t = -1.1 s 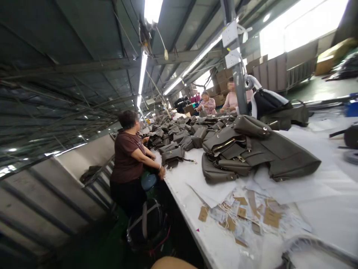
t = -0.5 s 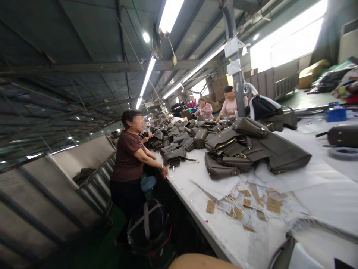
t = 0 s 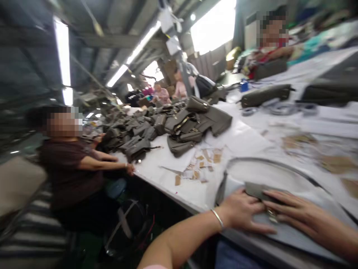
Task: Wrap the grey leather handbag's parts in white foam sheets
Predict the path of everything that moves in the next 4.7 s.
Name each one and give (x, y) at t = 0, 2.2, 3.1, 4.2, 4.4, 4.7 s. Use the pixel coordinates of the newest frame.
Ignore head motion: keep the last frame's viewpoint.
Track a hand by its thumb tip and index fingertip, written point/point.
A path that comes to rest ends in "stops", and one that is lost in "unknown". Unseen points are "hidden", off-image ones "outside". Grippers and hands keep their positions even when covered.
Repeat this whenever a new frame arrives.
folded white foam pad: hidden (301, 125) (257, 217) (271, 212) (276, 215) (279, 216)
right hand: (274, 218)/(262, 205) (304, 125)/(299, 118) (285, 215)/(271, 213) (266, 224)/(254, 199) (264, 233)/(255, 202) (262, 226)/(255, 201)

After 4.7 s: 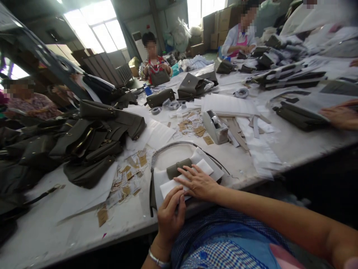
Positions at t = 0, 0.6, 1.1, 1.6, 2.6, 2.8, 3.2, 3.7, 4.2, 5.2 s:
rolled white foam tube: hidden hidden hidden hidden (317, 197) (289, 200) (217, 214) (198, 196) hidden hidden
left hand: (181, 198)/(185, 189) (184, 191)/(187, 180) (184, 194)/(186, 186) (191, 196)/(195, 182) (194, 197)/(195, 182) (191, 196)/(195, 182) (185, 193)/(191, 178) (191, 204)/(191, 178) (184, 194)/(192, 179) (186, 192)/(197, 180)
right hand: (183, 193)/(175, 178) (194, 190)/(188, 168) (193, 192)/(187, 176) (234, 192)/(226, 185) (336, 186)/(335, 179) (294, 196)/(280, 191) (236, 208)/(227, 203) (208, 192)/(201, 190) (212, 181)/(201, 177) (218, 178)/(212, 170)

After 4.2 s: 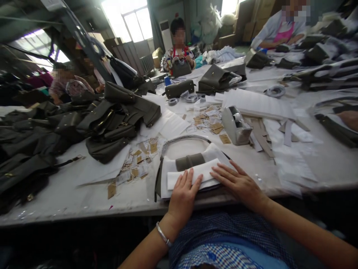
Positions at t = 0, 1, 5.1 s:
right hand: (224, 182)/(212, 174) (233, 180)/(226, 170) (193, 140)/(197, 142)

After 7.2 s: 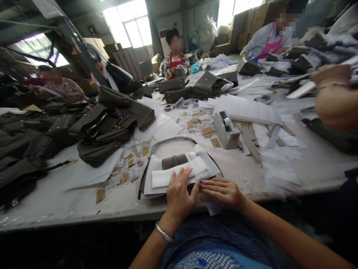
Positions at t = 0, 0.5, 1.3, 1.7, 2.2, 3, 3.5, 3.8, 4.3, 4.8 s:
left hand: (197, 184)/(194, 169) (201, 183)/(201, 170) (199, 183)/(202, 173) (196, 183)/(202, 172) (199, 184)/(202, 172) (198, 184)/(202, 173) (195, 180)/(197, 176) (194, 180)/(199, 172) stops
right hand: (212, 193)/(203, 191) (209, 191)/(204, 186) (190, 159)/(190, 160) (225, 221)/(215, 204) (217, 204)/(207, 202) (218, 196)/(208, 197) (195, 165)/(195, 167) (193, 165)/(194, 162) (231, 120)/(230, 124) unknown

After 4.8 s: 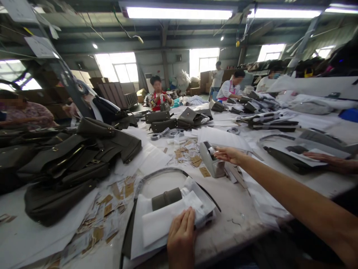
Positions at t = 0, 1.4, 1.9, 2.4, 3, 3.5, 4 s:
left hand: (186, 228)/(193, 210) (191, 224)/(193, 210) (192, 222)/(192, 209) (191, 224)/(195, 215) (192, 223)/(195, 215) (191, 236)/(199, 220) (185, 240)/(190, 221)

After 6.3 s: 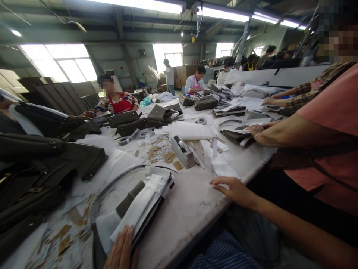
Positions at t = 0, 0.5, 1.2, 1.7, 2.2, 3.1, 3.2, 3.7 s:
grey leather handbag with foam-covered flap: (136, 209) (132, 209) (146, 203) (158, 220) (157, 220) (165, 211) (165, 212) (162, 214)
folded white foam pad: (140, 210) (134, 209) (147, 204) (164, 219) (163, 218) (167, 213) (168, 213) (166, 212)
thin white foam strip: (156, 184) (150, 181) (163, 182) (177, 189) (178, 190) (179, 191) (179, 192) (177, 193)
thin white foam strip: (223, 186) (209, 252) (166, 267) (135, 203) (128, 193) (154, 242) stops
left hand: (133, 246)/(130, 232) (130, 246)/(119, 234) (138, 246)/(139, 230) (155, 267)/(163, 243) (158, 265)/(165, 242) (158, 262)/(156, 247) (160, 261)/(153, 246) (158, 262)/(157, 241)
right hand: (214, 187)/(211, 188) (193, 222)/(190, 198) (162, 257)/(158, 256) (131, 201)/(136, 191) (123, 187)/(128, 188) (169, 258)/outside (171, 261)/outside (167, 261)/(152, 244)

